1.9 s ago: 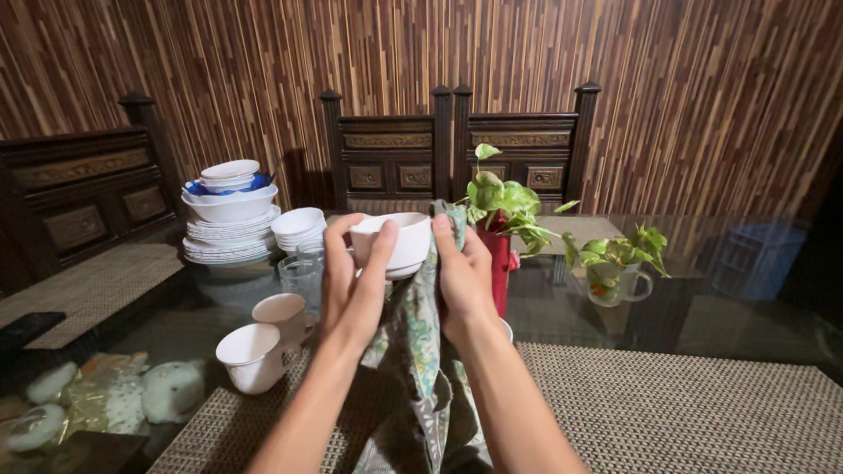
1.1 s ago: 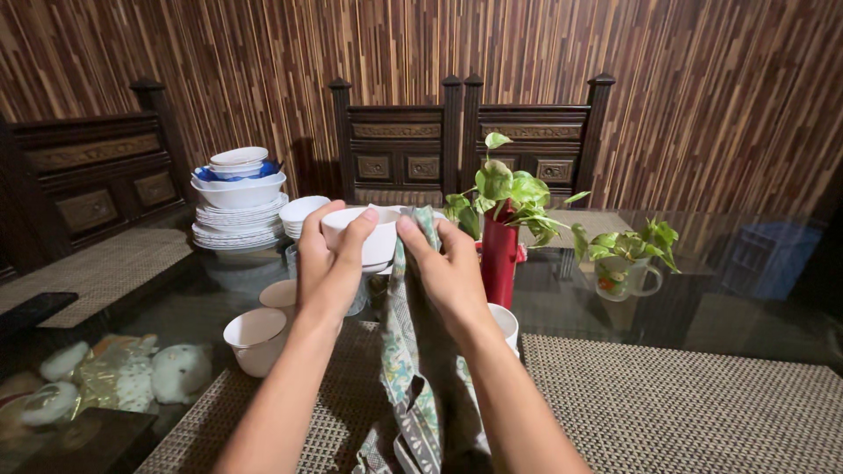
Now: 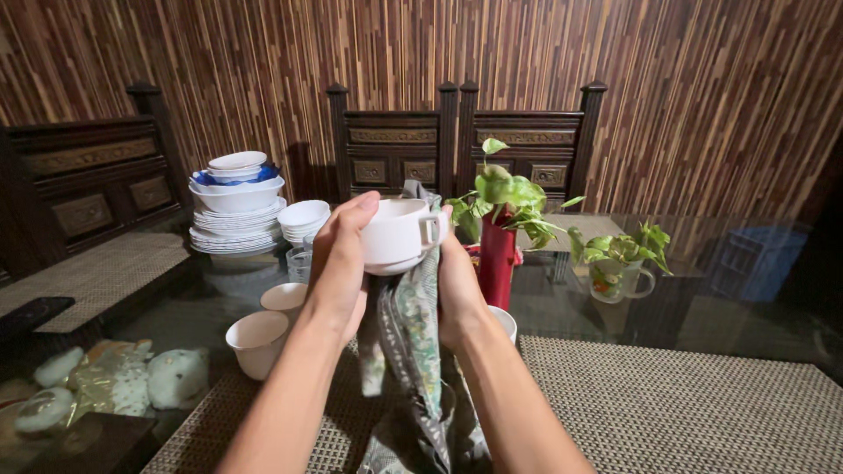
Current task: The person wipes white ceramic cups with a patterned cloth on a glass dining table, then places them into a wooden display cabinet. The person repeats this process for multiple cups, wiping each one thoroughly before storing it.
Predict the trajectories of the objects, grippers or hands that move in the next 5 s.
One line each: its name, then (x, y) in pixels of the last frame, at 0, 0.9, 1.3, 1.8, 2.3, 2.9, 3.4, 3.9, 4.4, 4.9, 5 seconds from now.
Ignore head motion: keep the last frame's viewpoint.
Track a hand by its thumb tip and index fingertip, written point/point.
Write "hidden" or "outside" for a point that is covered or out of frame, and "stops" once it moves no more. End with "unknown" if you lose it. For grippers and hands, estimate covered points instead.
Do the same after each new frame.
white ceramic cup: (394, 236) (381, 242) (423, 241) (383, 226) (411, 223) (391, 210) (360, 205) (416, 232) (361, 257) (332, 230) (330, 229)
green patterned cloth: (411, 329) (398, 336) (430, 332) (412, 332) (435, 333) (418, 325) (401, 349) (424, 341) (408, 353) (405, 366) (406, 366)
left hand: (364, 209)/(377, 200) (353, 212)/(341, 214) (396, 227)/(389, 210) (384, 213)/(361, 198) (398, 205)/(403, 202) (364, 195)/(380, 198) (342, 193)/(358, 194) (415, 240)/(373, 216) (368, 206)/(379, 209) (305, 194)/(313, 193) (308, 198)/(302, 194)
right hand: (444, 207)/(384, 218) (427, 204)/(370, 215) (476, 205)/(448, 208) (443, 202)/(411, 190) (472, 203)/(427, 207) (455, 197)/(404, 196) (365, 242)/(395, 182) (476, 204)/(430, 203) (401, 222)/(392, 210) (372, 253)/(361, 251) (372, 257)/(366, 251)

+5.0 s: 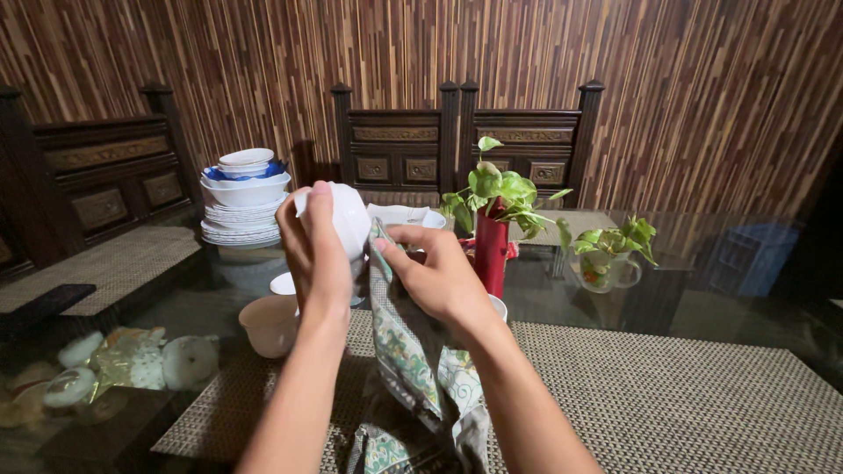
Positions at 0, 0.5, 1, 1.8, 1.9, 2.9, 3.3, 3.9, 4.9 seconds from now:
white ceramic cup: (337, 221) (353, 227) (368, 246) (375, 250) (366, 253) (338, 242) (351, 235) (324, 224) (377, 241)
green patterned cloth: (411, 349) (425, 347) (430, 348) (426, 346) (424, 347) (413, 356) (414, 349) (400, 350) (415, 339)
left hand: (317, 191)/(310, 189) (341, 196)/(346, 196) (354, 199)/(382, 214) (373, 205)/(388, 216) (364, 203)/(376, 213) (317, 199)/(360, 209) (319, 191)/(362, 205) (293, 190)/(304, 199) (383, 213)/(375, 214)
right hand: (377, 247)/(371, 242) (391, 252)/(388, 238) (415, 243)/(412, 221) (409, 233)/(404, 219) (391, 259)/(385, 230) (392, 259)/(382, 236) (395, 240)/(392, 220) (365, 245)/(363, 221) (412, 212)/(396, 219)

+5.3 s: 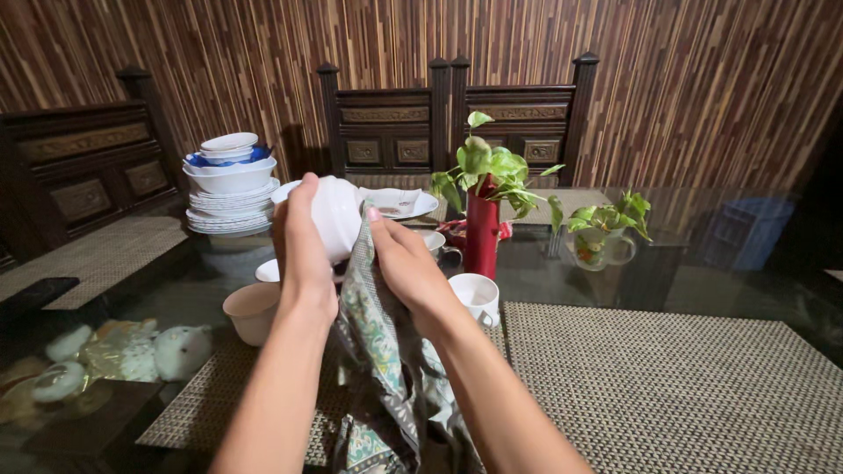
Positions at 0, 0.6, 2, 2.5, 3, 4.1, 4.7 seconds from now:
white ceramic cup: (332, 219) (341, 223) (376, 221) (349, 231) (346, 234) (387, 232) (366, 233)
green patterned cloth: (379, 336) (401, 338) (397, 320) (390, 325) (382, 324) (415, 327) (409, 339)
left hand: (308, 178)/(332, 186) (311, 181)/(341, 186) (350, 189)/(384, 206) (330, 204)/(345, 187) (299, 179)/(334, 201) (360, 189)/(364, 185) (345, 178)/(355, 198)
right hand: (375, 213)/(353, 226) (379, 225)/(369, 226) (399, 193)/(398, 184) (376, 195)/(363, 199) (388, 178)/(353, 200) (435, 188)/(395, 202) (422, 208)/(399, 209)

